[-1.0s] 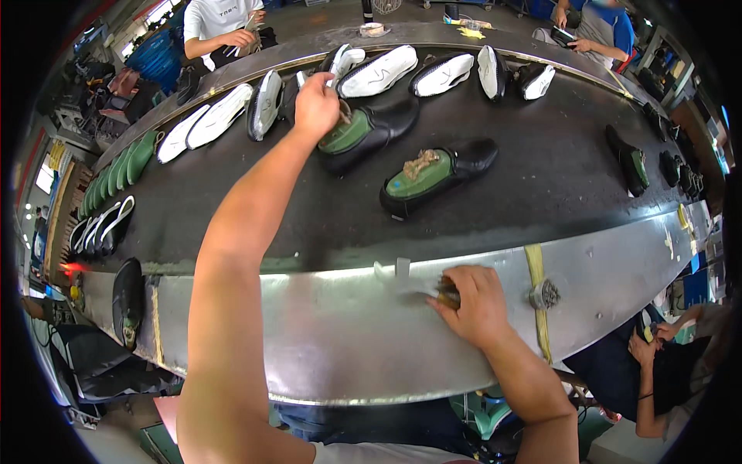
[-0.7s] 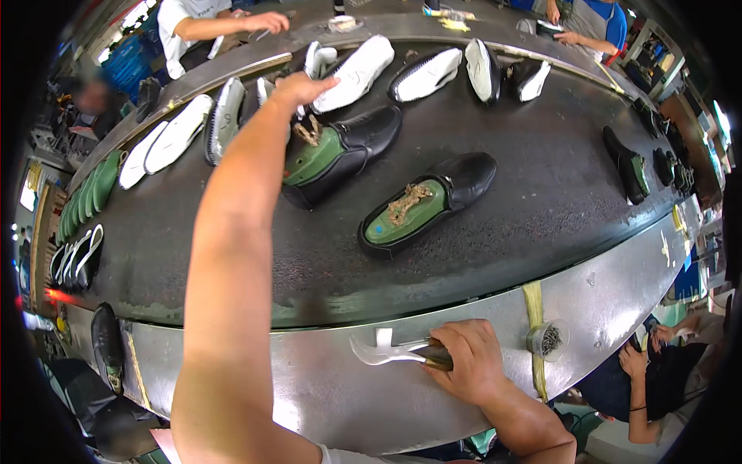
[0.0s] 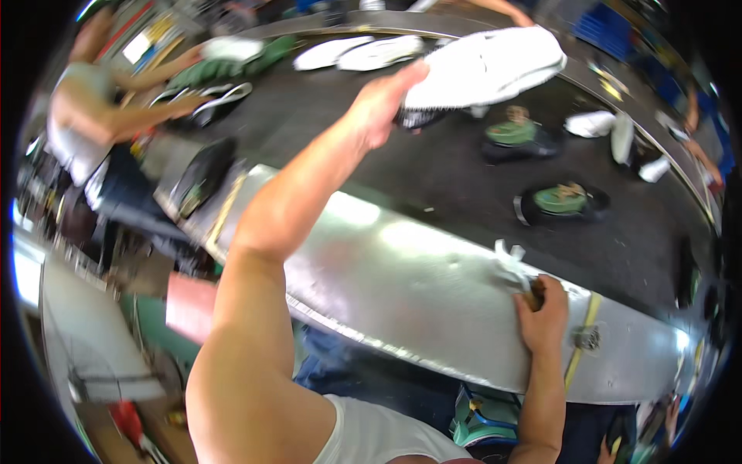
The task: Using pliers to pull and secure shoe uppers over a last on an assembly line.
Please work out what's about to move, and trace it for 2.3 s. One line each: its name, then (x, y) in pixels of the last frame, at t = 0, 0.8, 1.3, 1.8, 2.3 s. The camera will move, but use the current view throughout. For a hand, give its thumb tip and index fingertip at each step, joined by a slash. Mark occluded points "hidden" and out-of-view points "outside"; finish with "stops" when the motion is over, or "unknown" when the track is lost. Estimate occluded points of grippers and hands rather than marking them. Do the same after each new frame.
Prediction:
metal lasting pliers: (519, 276) (527, 257) (533, 250) (445, 364) (447, 398)
pair of black shoes with white soles: (478, 72) (272, 210) stops
black shoe with white sole: (204, 176) (204, 176) (205, 186) (284, 342) (376, 417)
left hand: (420, 68)/(427, 85) (222, 134)/(212, 135) (200, 199)/(187, 196) (270, 379)/(266, 341) (390, 410)/(380, 404)
right hand: (518, 298)/(538, 278) (528, 281)/(546, 262) (531, 274)/(551, 256) (431, 379)/(447, 363) (414, 416)/(431, 401)

